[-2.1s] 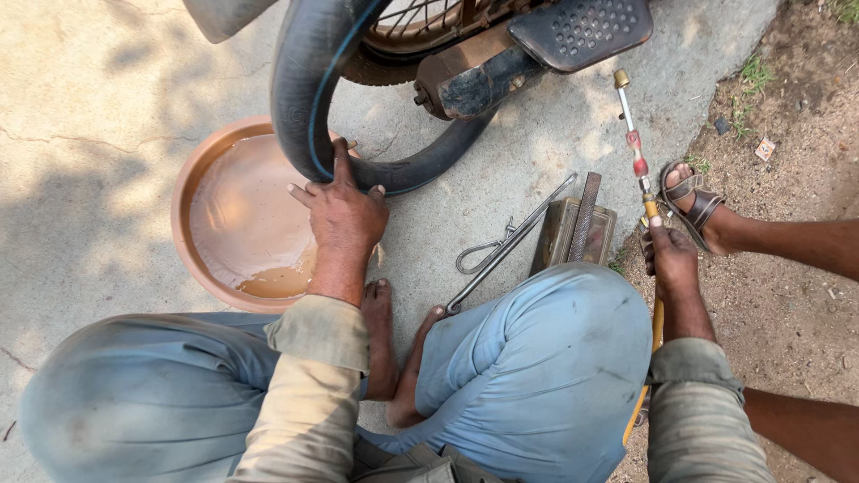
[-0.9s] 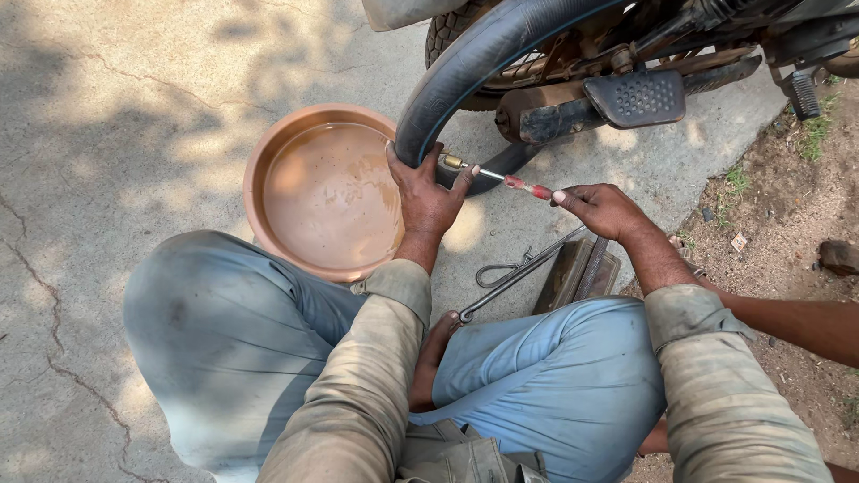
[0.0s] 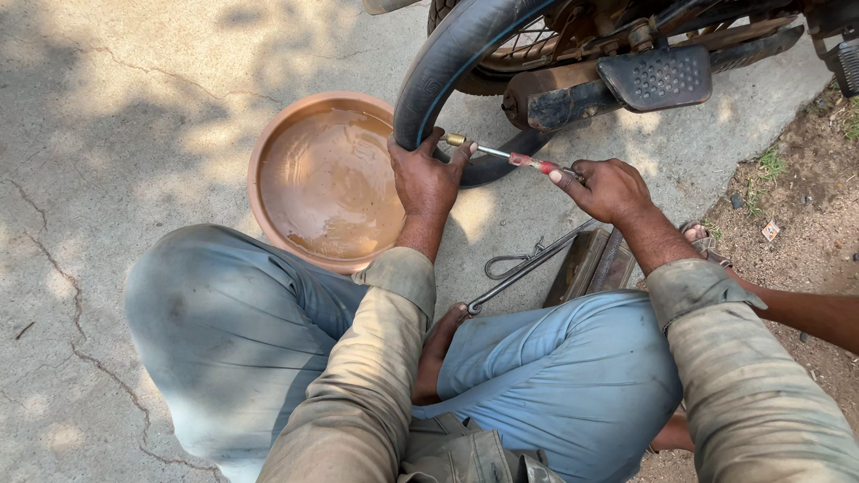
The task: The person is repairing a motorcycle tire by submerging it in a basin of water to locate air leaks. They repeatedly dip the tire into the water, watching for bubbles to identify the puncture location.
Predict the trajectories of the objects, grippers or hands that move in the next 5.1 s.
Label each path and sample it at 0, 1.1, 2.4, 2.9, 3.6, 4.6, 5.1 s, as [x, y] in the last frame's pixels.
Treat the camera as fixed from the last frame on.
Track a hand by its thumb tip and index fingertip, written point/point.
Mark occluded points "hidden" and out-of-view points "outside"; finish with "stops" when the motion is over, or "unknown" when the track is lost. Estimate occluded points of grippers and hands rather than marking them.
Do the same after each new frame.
black inner tube with blue stripe: [432, 78] [432, 77] [465, 151] [457, 128] [506, 137] [570, 180] [601, 197]
round terracotta-colored basin: [336, 182] [336, 182] [336, 182] [336, 182] [346, 153] [461, 187] [490, 197]
yellow air hose with red and brass nozzle: [534, 164] [531, 171] outside stops
left hand: [473, 148]/[439, 137] [467, 142]/[438, 133] [424, 356]/[415, 341] [371, 209]/[368, 208] [279, 136]/[253, 141] [408, 148]/[384, 152] [439, 162]/[422, 166]
right hand: [557, 172]/[574, 181] [544, 180]/[569, 198] [685, 224]/[686, 211] [496, 172]/[494, 165] [444, 153]/[435, 153] [534, 204]/[522, 202] [563, 221]/[549, 218]

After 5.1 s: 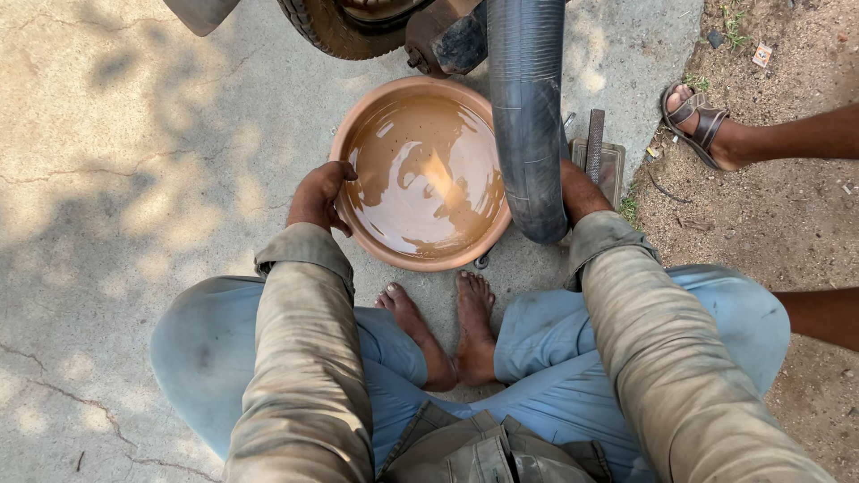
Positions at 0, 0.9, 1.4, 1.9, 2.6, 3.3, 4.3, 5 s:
black inner tube with blue stripe: [528, 121] [428, 225] [404, 182] [426, 185] [423, 181] [420, 178] [427, 178] [429, 202]
left hand: [351, 172]/[345, 178] [486, 113]/[480, 58] [346, 173]/[325, 106] [366, 146]/[357, 120] [374, 141]/[367, 121] [378, 148]/[372, 123] [384, 152]/[375, 124] [370, 116]/[328, 47]
right hand: [509, 158]/[495, 160] [404, 135]/[398, 133] [448, 153]/[461, 139] [476, 183]/[490, 147] [466, 182]/[483, 142] [470, 167]/[478, 142] [468, 174]/[481, 143] [493, 99]/[521, 50]

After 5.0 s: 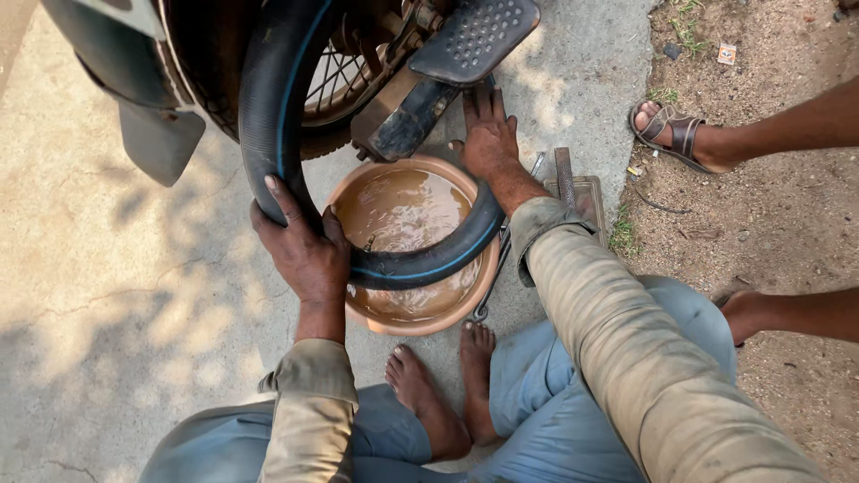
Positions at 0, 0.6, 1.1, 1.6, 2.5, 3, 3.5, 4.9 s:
black inner tube with blue stripe: [403, 268] [398, 286] [428, 259] [403, 271] [398, 257] [399, 253] [404, 253] [376, 275]
left hand: [328, 208]/[266, 172] [342, 157]/[296, 53] [374, 63]/outside [331, 252]/[303, 181] [335, 225]/[325, 206] [349, 217]/[340, 193] [348, 224]/[340, 200] [303, 219]/[219, 171]
right hand: [453, 145]/[468, 94] [462, 152]/[453, 116] [511, 219]/[502, 180] [467, 201]/[471, 179] [434, 247]/[448, 197] [429, 251]/[448, 207] [436, 244]/[450, 204] [445, 138]/[447, 74]

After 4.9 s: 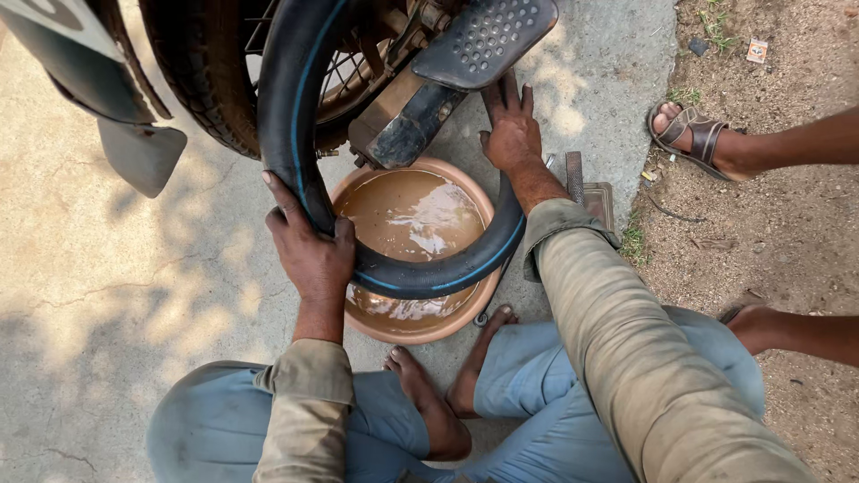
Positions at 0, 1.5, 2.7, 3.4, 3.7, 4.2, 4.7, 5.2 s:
black inner tube with blue stripe: [409, 279] [408, 281] [399, 273] [361, 269] [362, 270] [380, 250] [379, 199] [401, 196]
left hand: [341, 222]/[262, 175] [341, 294]/[308, 212] [339, 258]/[328, 240] [355, 347]/[299, 276] [356, 333]/[312, 303] [345, 312]/[354, 290] [309, 272]/[314, 234] [287, 285]/[295, 260]
right hand: [482, 137]/[490, 71] [461, 238]/[471, 194] [454, 256]/[437, 232] [454, 221]/[442, 165] [452, 224]/[446, 166] [457, 217]/[457, 164] [432, 206]/[457, 152] unknown

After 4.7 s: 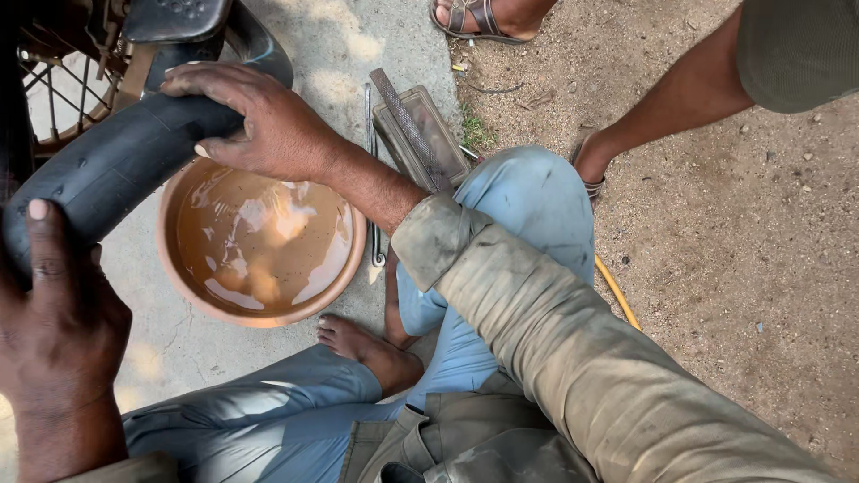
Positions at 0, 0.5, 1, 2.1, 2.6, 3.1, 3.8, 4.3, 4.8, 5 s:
black inner tube with blue stripe: [114, 161] [114, 141] [124, 129] [215, 41] [207, 51] [196, 64] [84, 177] [50, 186] [52, 213] [61, 222]
small white matchstick: hidden hidden hidden hidden hidden hidden hidden outside [275, 94] [211, 131]
left hand: [91, 261]/[41, 215] [53, 277]/[15, 240] [46, 296]/[46, 288] [84, 286]/[78, 272] unknown

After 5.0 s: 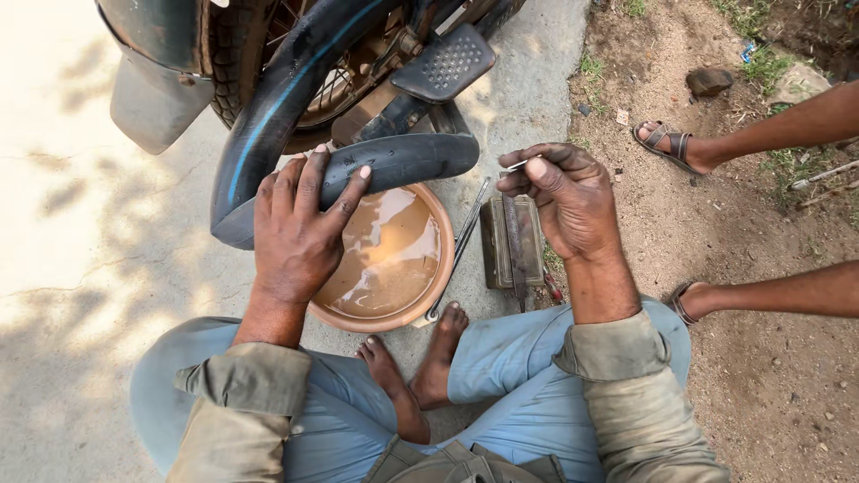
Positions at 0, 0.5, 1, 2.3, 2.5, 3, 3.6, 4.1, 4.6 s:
black inner tube with blue stripe: [376, 161] [374, 162] [366, 166] [284, 197] [283, 199] [284, 200] [278, 203] [283, 200] [292, 196]
small white matchstick: [515, 166] [501, 173] [474, 194] [365, 165] [365, 165] [366, 165] [362, 170] [362, 166] [380, 158]
left hand: [336, 208]/[364, 168] [334, 206]/[354, 163] [330, 208]/[345, 166] [334, 207]/[327, 157] [332, 206]/[327, 156] [334, 209]/[328, 158] [333, 210]/[326, 159] [330, 209]/[330, 159] [333, 213]/[344, 165]
right hand: [538, 165]/[531, 155] [503, 184]/[506, 151] [478, 186]/[476, 172] [369, 165]/[372, 163] [366, 167]/[372, 164] [366, 167]/[371, 162] [360, 172]/[362, 164] [363, 170]/[365, 163] [384, 165]/[388, 159]

